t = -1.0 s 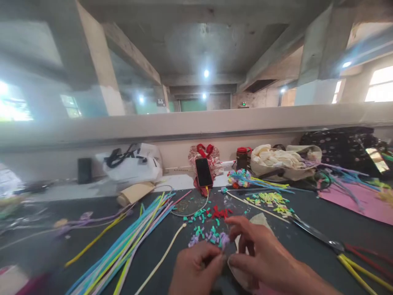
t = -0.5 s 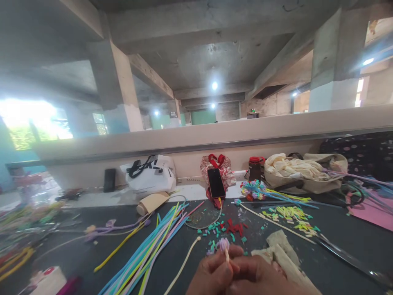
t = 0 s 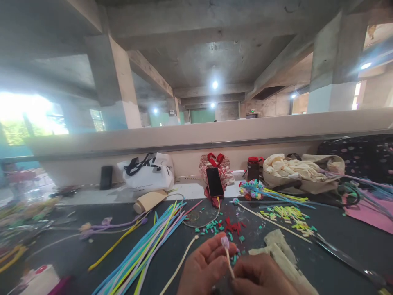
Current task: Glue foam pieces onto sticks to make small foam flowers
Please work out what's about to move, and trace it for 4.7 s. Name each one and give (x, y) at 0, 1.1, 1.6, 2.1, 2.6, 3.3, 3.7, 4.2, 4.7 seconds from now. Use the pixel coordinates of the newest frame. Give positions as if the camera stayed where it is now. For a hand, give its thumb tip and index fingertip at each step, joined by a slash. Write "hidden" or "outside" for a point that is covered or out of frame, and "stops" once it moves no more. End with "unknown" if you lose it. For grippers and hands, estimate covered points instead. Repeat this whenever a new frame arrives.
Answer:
cream stick with purple foam flower: (228, 256) (228, 263) (225, 256) (243, 273) (240, 272) (241, 273) (233, 262) (240, 271) (242, 272)
left hand: (224, 258)/(224, 239) (232, 259)/(231, 256) (233, 263)/(235, 267) unknown
right hand: (234, 288)/outside (240, 286)/outside (245, 282)/(242, 291) (254, 284)/(240, 263) (247, 276)/(240, 275) (251, 283)/(232, 252) (249, 260)/(249, 262) (246, 279)/(240, 265) (250, 284)/(236, 270)

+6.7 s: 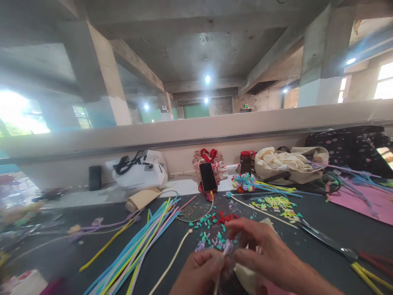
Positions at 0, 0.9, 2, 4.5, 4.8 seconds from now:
cream stick with purple foam flower: hidden (213, 252) outside (203, 283) (201, 245)
right hand: (237, 259)/(225, 235) (204, 270)/(209, 289) outside unknown

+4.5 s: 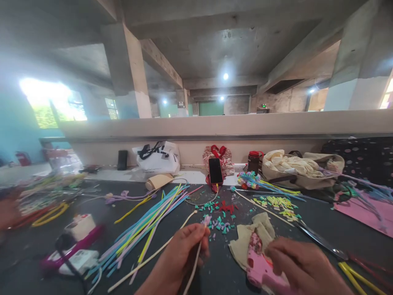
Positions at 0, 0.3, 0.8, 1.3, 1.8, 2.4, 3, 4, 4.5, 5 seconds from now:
cream stick with purple foam flower: (201, 242) (202, 219) (197, 214) (192, 217) (205, 219) (211, 217) (208, 214) (213, 215) stops
left hand: (207, 228)/(208, 236) (209, 206)/(210, 210) (203, 203)/(206, 208) (201, 202)/(203, 208) (209, 210)/(212, 216) (213, 213)/(215, 224) (210, 210)/(212, 225) (214, 213)/(214, 227) stops

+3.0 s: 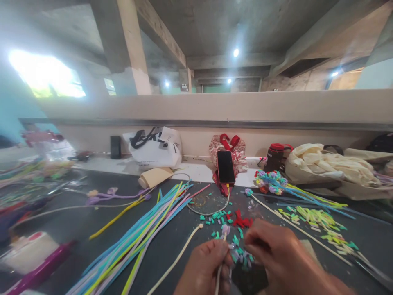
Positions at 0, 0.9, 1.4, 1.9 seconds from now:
cream stick with purple foam flower: (223, 245) (232, 248) stops
left hand: (228, 240)/(230, 264) (236, 249)/(234, 266) (240, 252)/(237, 268) (237, 252)/(241, 275)
right hand: (248, 247)/(249, 256) (258, 251)/(256, 255) (247, 254)/(248, 261) (245, 262)/(243, 269)

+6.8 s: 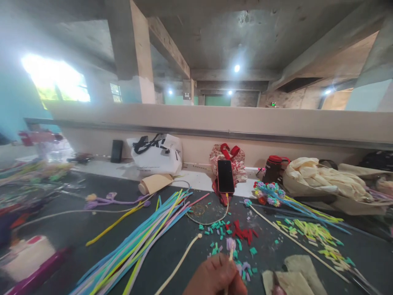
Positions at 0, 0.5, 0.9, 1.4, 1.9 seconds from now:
cream stick with purple foam flower: (231, 256) (246, 275) (249, 278) (254, 293) outside
left hand: (235, 262)/(236, 287) (252, 283)/outside (250, 283)/outside outside outside

